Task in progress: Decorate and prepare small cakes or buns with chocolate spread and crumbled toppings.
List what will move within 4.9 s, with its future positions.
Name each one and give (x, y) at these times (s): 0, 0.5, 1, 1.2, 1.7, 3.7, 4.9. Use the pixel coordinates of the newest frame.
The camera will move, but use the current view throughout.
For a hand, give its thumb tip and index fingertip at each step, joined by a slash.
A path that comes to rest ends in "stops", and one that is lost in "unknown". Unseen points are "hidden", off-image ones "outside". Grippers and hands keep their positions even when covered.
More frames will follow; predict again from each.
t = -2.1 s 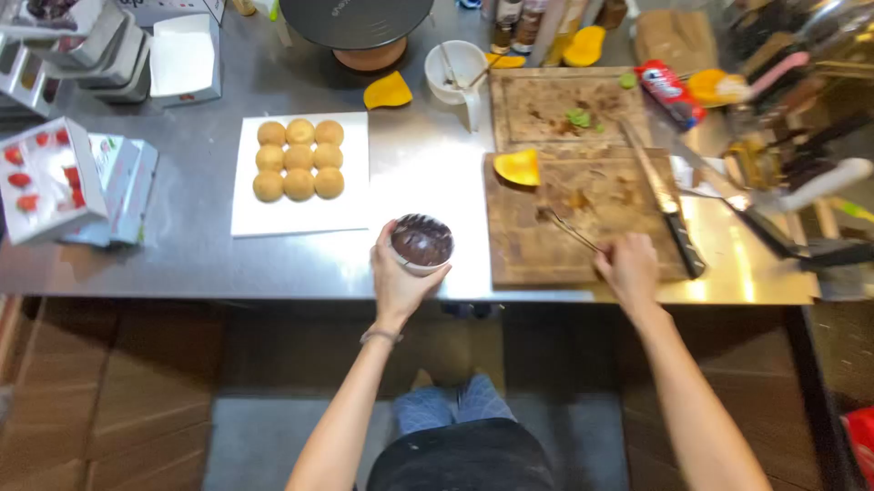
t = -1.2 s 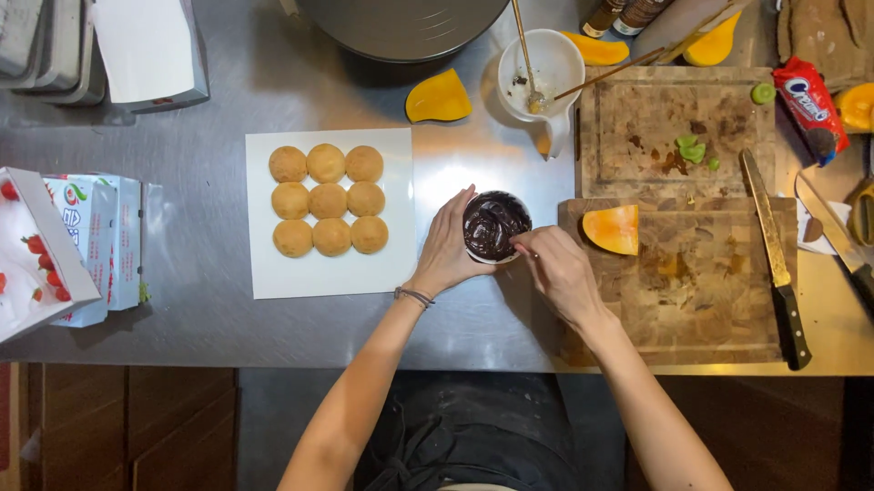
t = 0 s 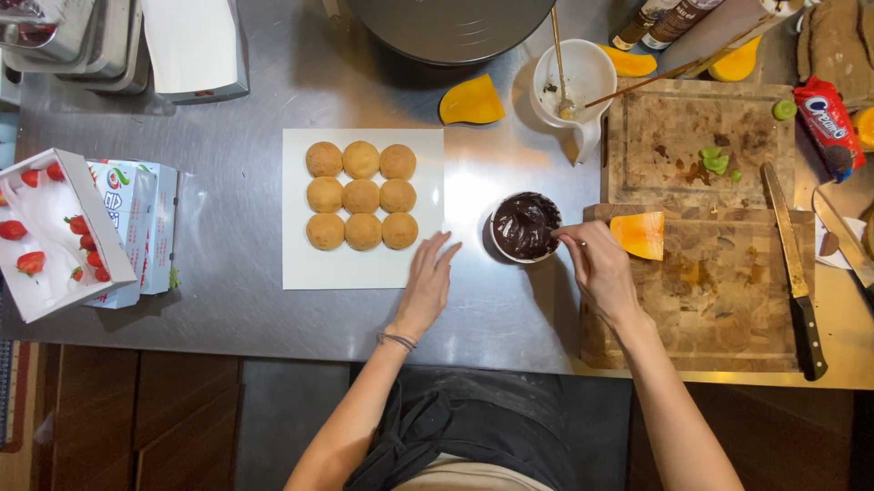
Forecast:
long metal spoon: (553, 237) (550, 243) (607, 233) (636, 242) (647, 223) hidden (648, 82)
clear plastic box of cherries: (27, 14) (27, 14) (27, 14) (27, 14) (27, 14) outside outside
red Nabati wafer packet: hidden hidden hidden hidden hidden outside (499, 58)
left hand: (447, 269)/(456, 243) (418, 266)/(416, 243) (391, 163)/(381, 150) (422, 112)/(417, 104) outside outside outside
right hand: (560, 241)/(555, 236) (562, 237)/(559, 233) (630, 233)/(619, 232) (677, 233)/(655, 235) (686, 205)/(667, 214) unknown

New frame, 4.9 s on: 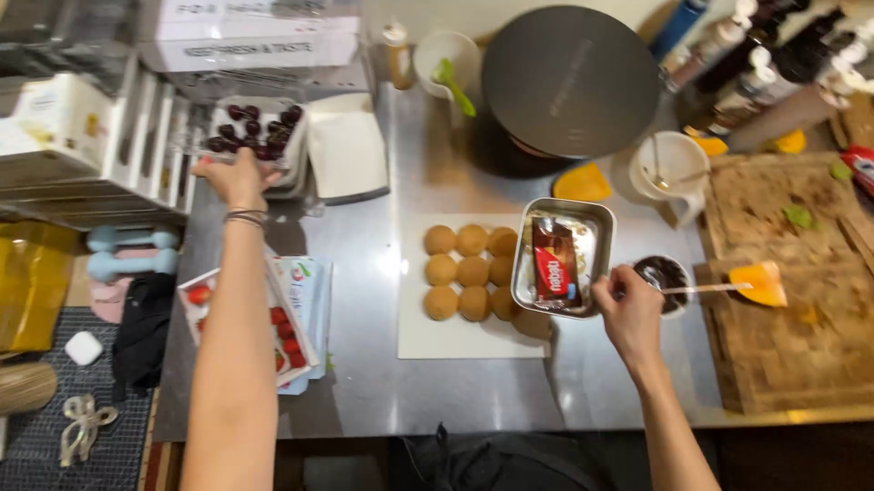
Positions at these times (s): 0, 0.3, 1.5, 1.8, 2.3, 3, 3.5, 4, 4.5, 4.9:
long metal spoon: (696, 288) (696, 288) (696, 288) (696, 288) (696, 288) (696, 288) (682, 320) (682, 303) (699, 301) (698, 308)
clear plastic box of cherries: (254, 132) (248, 161) (248, 161) (248, 161) (248, 161) (248, 161) (248, 161) hidden hidden hidden
rectangular metal tin of almond flakes: (563, 258) (577, 289) (514, 255) (533, 237) stops
red Nabati wafer packet: (554, 262) (552, 281) (514, 255) (525, 241) (540, 117) (574, 142) stops
small round golden bun: (501, 271) (501, 271) (501, 271) (501, 271) (501, 271) (430, 295) (577, 333) (589, 318) (598, 311) (613, 304)
left hand: (249, 151)/(210, 152) (260, 184)/(224, 174) (482, 334)/(488, 323) (494, 328)/(502, 318) (505, 332)/(499, 315) (430, 299)/(404, 279) (567, 331)/(537, 317) (580, 335)/(549, 301) (583, 321)/(554, 298) (597, 316)/(559, 285)
right hand: (601, 278)/(611, 286) (594, 303)/(599, 303) (533, 263)/(548, 261) (505, 265)/(543, 235) (526, 146)/(555, 100) (694, 314)/(690, 306) (647, 315)/(649, 311) (664, 304)/(655, 304) (677, 304)/(666, 303) (688, 309)/(672, 312)

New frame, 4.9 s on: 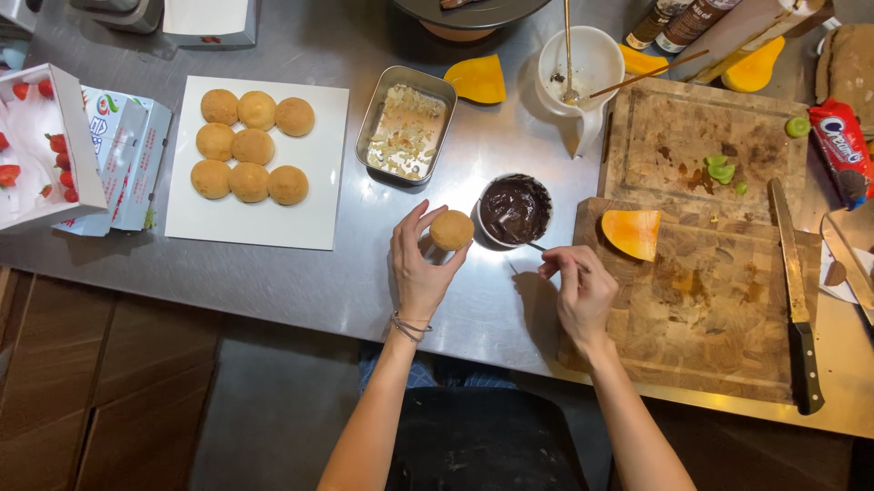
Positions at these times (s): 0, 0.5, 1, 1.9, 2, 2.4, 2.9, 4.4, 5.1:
long metal spoon: (544, 250) (573, 251) (566, 255) (519, 243) (510, 254) (581, 236) (564, 254) (552, 235) (564, 215)
small round golden bun: (451, 229) (481, 218) (494, 223) (427, 210) (423, 210) (472, 213) (490, 216) (492, 215) (468, 214)
left hand: (468, 245)/(425, 203) (494, 234)/(450, 172) (505, 242)/(463, 175) (450, 224)/(383, 171) (446, 222)/(377, 172) (486, 227)/(432, 168) (508, 232)/(457, 166) (504, 233)/(458, 167) (484, 232)/(430, 171)
right hand: (563, 252)/(550, 254) (604, 275)/(585, 258) (606, 272)/(588, 259) (526, 251)/(523, 248) (518, 261)/(514, 257) (615, 251)/(588, 244) (602, 273)/(582, 258) (586, 245)/(568, 239) (586, 229)/(570, 226)

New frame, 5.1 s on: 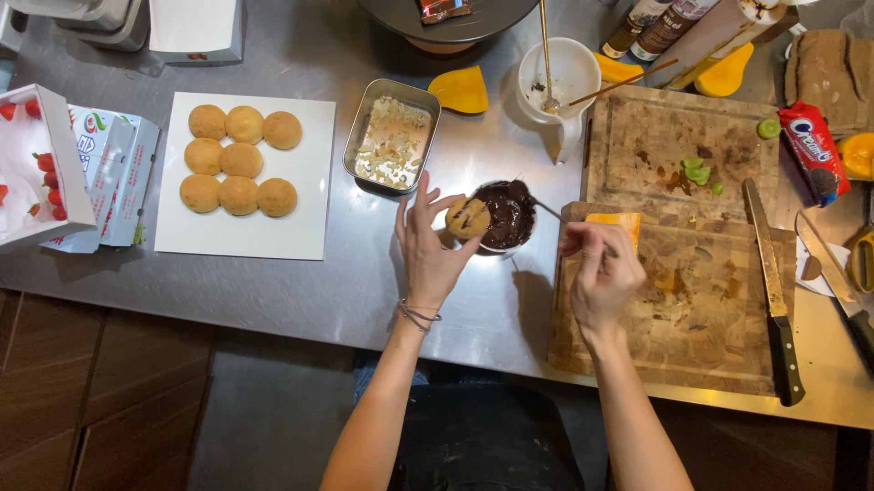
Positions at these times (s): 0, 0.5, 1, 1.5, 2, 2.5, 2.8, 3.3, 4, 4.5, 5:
long metal spoon: (563, 220) (544, 242) (554, 249) (554, 258) (545, 263) (561, 228) (515, 261) (542, 254) (527, 253) stops
small round golden bun: (467, 218) (442, 213) (470, 216) (474, 216) (478, 217) (469, 210) (446, 212) (466, 226) (467, 231) (470, 233) (450, 230)
left hand: (483, 236)/(429, 175) (459, 225)/(391, 174) (489, 230)/(428, 172) (489, 231)/(431, 172) (494, 233)/(438, 172) (487, 224)/(426, 169) (467, 223)/(402, 174) (483, 237)/(425, 182) (481, 248)/(429, 182) (482, 249)/(436, 185) (469, 246)/(403, 191)
right hand: (584, 234)/(568, 230) (566, 247)/(549, 248) (589, 269)/(571, 254) (590, 276)/(575, 264) (577, 277)/(562, 264) (584, 245)/(570, 240) (527, 267)/(522, 266) (585, 271)/(562, 257) (550, 272)/(538, 260) (547, 265)/(537, 256) (549, 259)/(539, 254)

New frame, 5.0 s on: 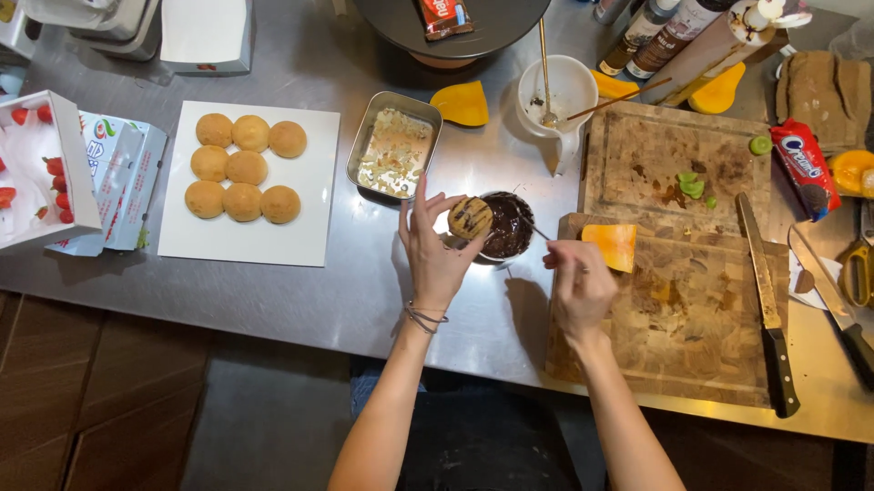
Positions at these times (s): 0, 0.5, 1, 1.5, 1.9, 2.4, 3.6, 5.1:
long metal spoon: (546, 240) (552, 244) (547, 253) (544, 261) (528, 263) (546, 247) (541, 280) (541, 280)
rectangular metal tin of almond flakes: (395, 147) (395, 147) (395, 147) (395, 147) (395, 147) (395, 147) (395, 147) (404, 132)
small round golden bun: (470, 218) (451, 213) (458, 219) (455, 221) (460, 224) (456, 227) (368, 237) (368, 237)
left hand: (487, 235)/(428, 177) (470, 224)/(399, 171) (483, 233)/(421, 173) (481, 234)/(419, 177) (486, 239)/(428, 178) (479, 244)/(425, 185) (374, 213)/(372, 194) (387, 175)/(378, 156)
right hand: (566, 248)/(555, 243) (577, 256)/(556, 253) (581, 276)/(563, 261) (570, 283)/(557, 270) (569, 276)/(556, 266) (573, 259)/(556, 250) (419, 188)/(420, 168) (422, 236)/(416, 225)

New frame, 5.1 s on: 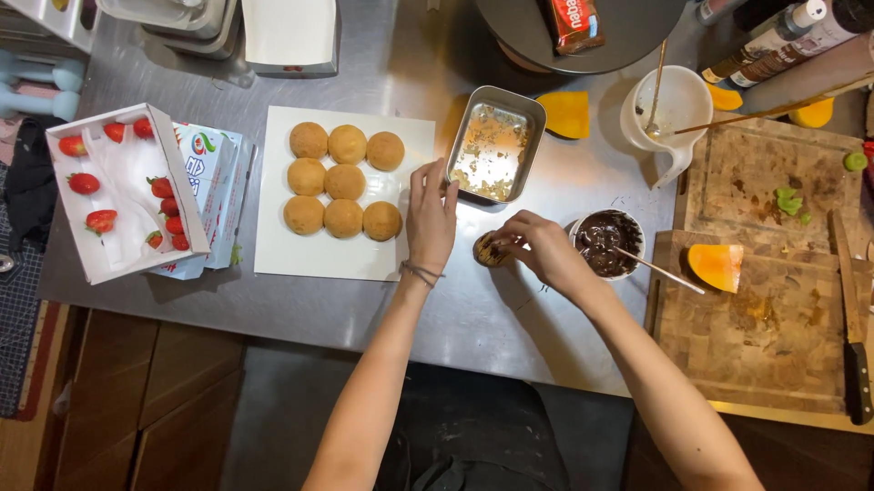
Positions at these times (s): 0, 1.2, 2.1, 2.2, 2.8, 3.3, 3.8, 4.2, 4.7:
rectangular metal tin of almond flakes: (494, 145) (475, 175) (488, 197) stops
small round golden bun: (490, 250) (490, 250) (490, 250) (490, 250) (507, 291) (494, 283) (491, 281) (491, 276) (480, 273)
left hand: (458, 186)/(445, 165) (442, 226)/(442, 206) (446, 217)/(446, 205) (457, 240)/(456, 228) (467, 298)/(472, 286) (483, 286)/(480, 275) (504, 286)/(476, 263) (494, 281)/(470, 260) (468, 291)/(455, 271)
right hand: (504, 246)/(496, 235) (477, 199)/(486, 188) (503, 239)/(503, 230) (509, 260)/(506, 250) (518, 275)/(520, 264) (508, 255)/(497, 244) (507, 261)/(506, 254) (515, 266)/(506, 258) (490, 301)/(499, 293)

